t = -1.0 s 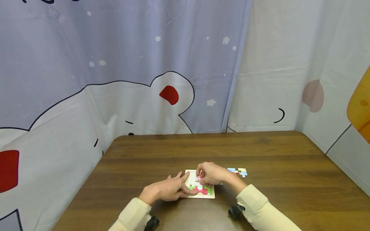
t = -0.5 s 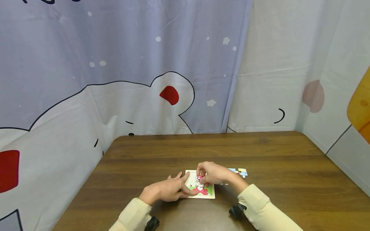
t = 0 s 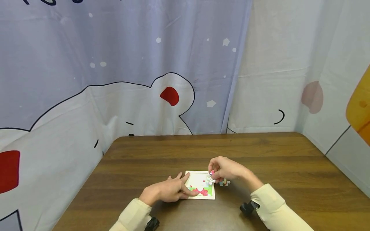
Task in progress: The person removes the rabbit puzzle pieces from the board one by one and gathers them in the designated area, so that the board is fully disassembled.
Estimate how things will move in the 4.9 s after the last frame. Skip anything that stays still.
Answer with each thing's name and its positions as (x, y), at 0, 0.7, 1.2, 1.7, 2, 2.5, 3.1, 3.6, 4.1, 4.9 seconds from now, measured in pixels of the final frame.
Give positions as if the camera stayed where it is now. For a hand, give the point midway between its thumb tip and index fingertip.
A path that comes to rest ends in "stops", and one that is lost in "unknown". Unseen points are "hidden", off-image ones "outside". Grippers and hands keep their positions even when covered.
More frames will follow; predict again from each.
pink and white rabbit-face puzzle piece: (211, 178) (234, 181) (234, 181) (234, 182) (234, 182) (234, 182) hidden hidden hidden (234, 182)
right hand: (210, 174) (231, 178) (232, 179) (232, 180) (232, 180) (232, 179) (209, 179) (206, 183) (205, 181) (207, 177)

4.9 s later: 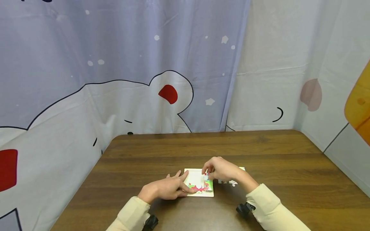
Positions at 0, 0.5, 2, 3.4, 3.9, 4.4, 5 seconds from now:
white, blue and green edge puzzle piece: (206, 178) (221, 171) (205, 180) (219, 172) (244, 178) stops
pink and green corner puzzle piece: (208, 186) (221, 179) (207, 189) stops
right hand: (206, 175) (218, 170) (203, 179) (216, 169) (240, 177) stops

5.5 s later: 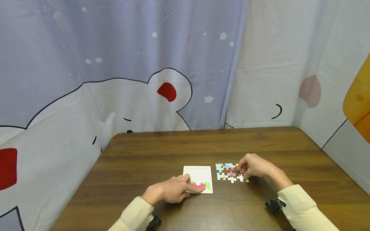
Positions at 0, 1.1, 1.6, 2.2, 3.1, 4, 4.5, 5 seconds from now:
mostly green corner puzzle piece: hidden hidden (188, 185) (189, 186) (188, 184) (198, 178) (225, 187) (224, 189)
left hand: (195, 190) (190, 186) (186, 182) stops
right hand: (238, 175) (198, 179) (191, 184) (191, 184) (190, 181) (198, 173) (223, 181) (222, 184)

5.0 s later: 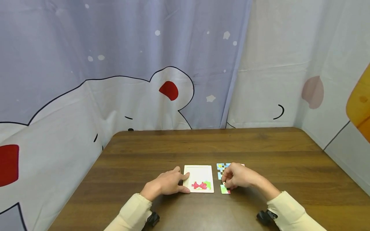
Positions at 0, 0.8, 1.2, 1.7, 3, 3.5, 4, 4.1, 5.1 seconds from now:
mostly pink edge puzzle piece: (197, 186) (197, 186) (197, 186) (197, 186) (198, 182) (199, 177) (222, 175) (227, 179) (234, 190)
right hand: (223, 184) (222, 181) (208, 178) (196, 185) (195, 181) (196, 175) (219, 174) (225, 177) (236, 187)

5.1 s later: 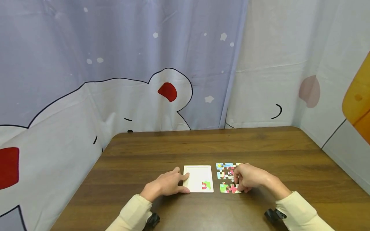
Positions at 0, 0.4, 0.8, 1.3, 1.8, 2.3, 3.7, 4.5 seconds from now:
pink and green corner puzzle piece: (206, 185) (206, 185) (206, 185) (206, 185) (206, 185) (206, 185) (206, 183) (237, 173)
right hand: (236, 186) (234, 186) (232, 186) (234, 185) (234, 185) (234, 185) (202, 185) (232, 175)

